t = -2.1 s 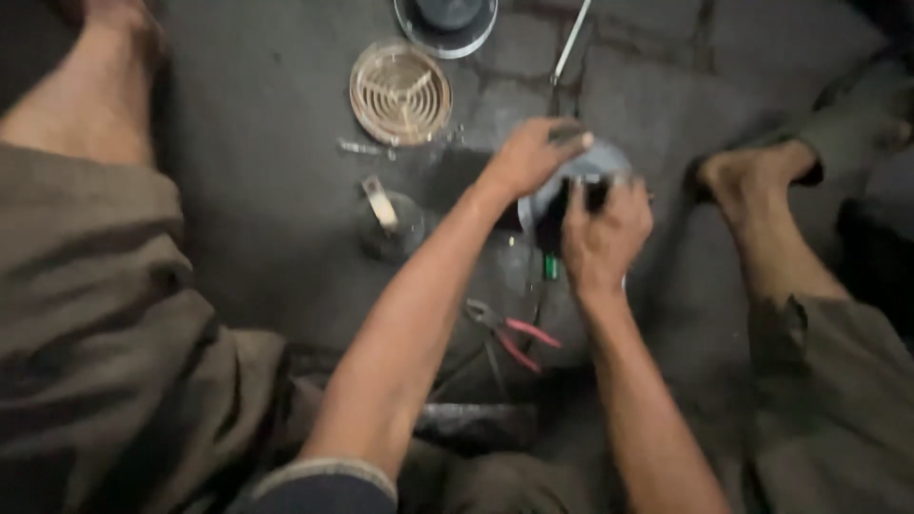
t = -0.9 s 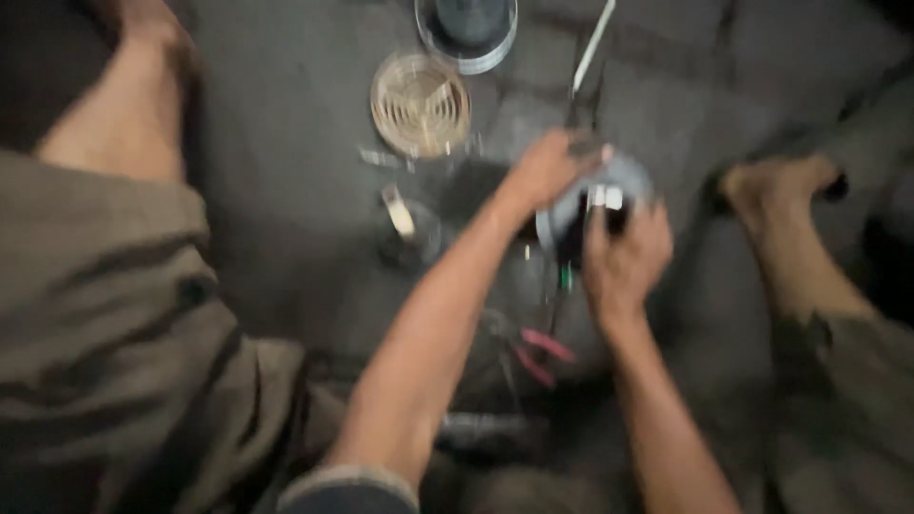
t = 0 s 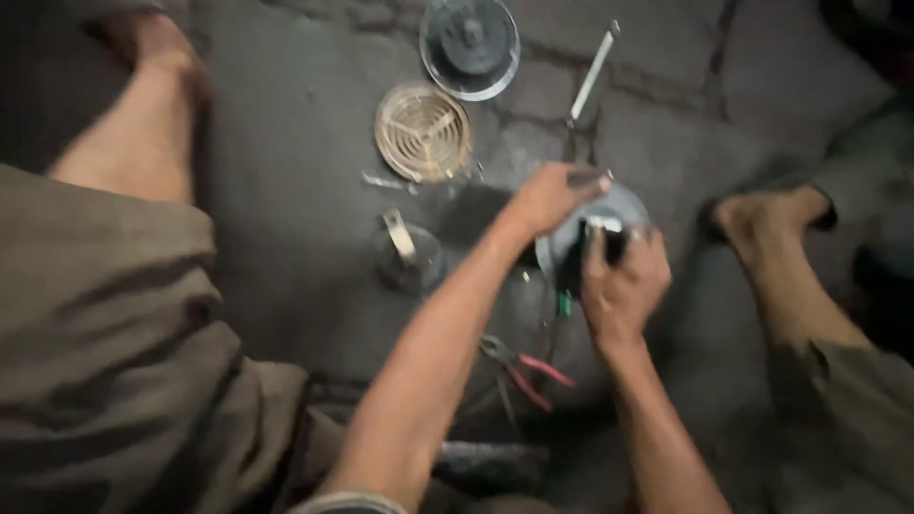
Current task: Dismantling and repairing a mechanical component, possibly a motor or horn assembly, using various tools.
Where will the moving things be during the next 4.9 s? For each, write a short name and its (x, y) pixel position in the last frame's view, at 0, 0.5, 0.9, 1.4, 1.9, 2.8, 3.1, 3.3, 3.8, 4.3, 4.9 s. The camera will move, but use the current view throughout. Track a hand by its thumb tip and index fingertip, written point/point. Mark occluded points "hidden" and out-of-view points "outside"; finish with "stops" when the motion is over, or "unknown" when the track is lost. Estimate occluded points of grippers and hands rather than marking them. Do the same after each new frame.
small black abrasive piece: (615, 244) (614, 234) (618, 252) (619, 257) (625, 229) (619, 215) (614, 217) (616, 224) (612, 256) (609, 228) (610, 221)
right hand: (602, 220)/(621, 218) (597, 225)/(616, 228) (597, 222)/(617, 222) (603, 237)/(623, 237) (605, 234)/(624, 233) (600, 211)/(621, 214) (596, 215)/(617, 215) (596, 217)/(615, 215) (592, 226)/(613, 224) stops

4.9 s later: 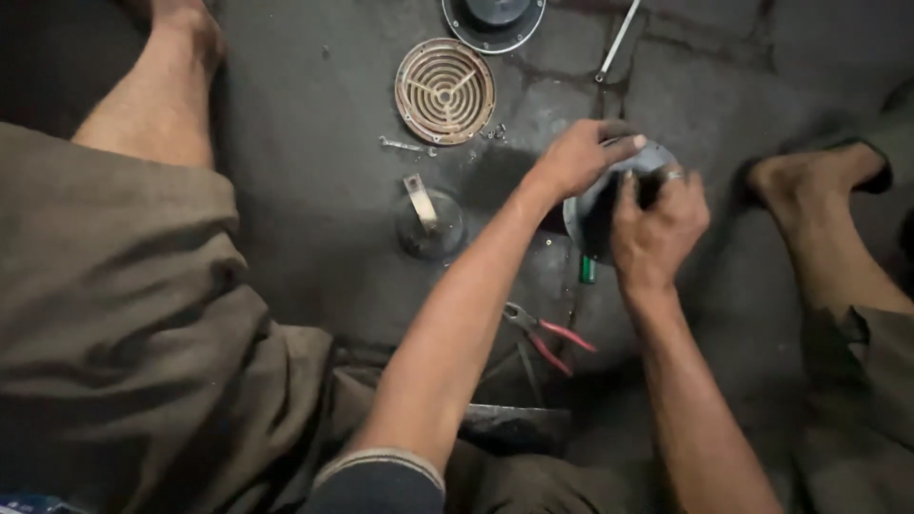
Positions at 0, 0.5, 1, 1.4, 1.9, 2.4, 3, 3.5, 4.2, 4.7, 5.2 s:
grey round horn diaphragm assembly with square metal block: (624, 198) (627, 194) (626, 197) (629, 198) (624, 210) (628, 217) (627, 195) (626, 199) (623, 210) (621, 218) (631, 212)
small black abrasive piece: (648, 188) (649, 206) (650, 212) (656, 216) (662, 224) (663, 238) (666, 221) (673, 215) (672, 226) (670, 223) (679, 211)
left hand: (641, 153)/(631, 143) (645, 139)/(631, 128) (648, 133)/(640, 122) (649, 134)/(638, 122) (644, 159)/(633, 147) (641, 156)/(629, 143) (643, 137)/(632, 125) (649, 137)/(639, 125) (643, 145)/(628, 133) (645, 161)/(629, 148) (648, 161)/(636, 153)
right hand: (629, 192)/(651, 192) (632, 183)/(655, 185) (636, 185)/(659, 188) (640, 188)/(664, 192) (642, 213)/(663, 218) (644, 214)/(667, 217) (645, 199)/(668, 207) (656, 195)/(681, 205) (655, 196)/(682, 203) (659, 211)/(684, 215) (659, 212)/(685, 216)

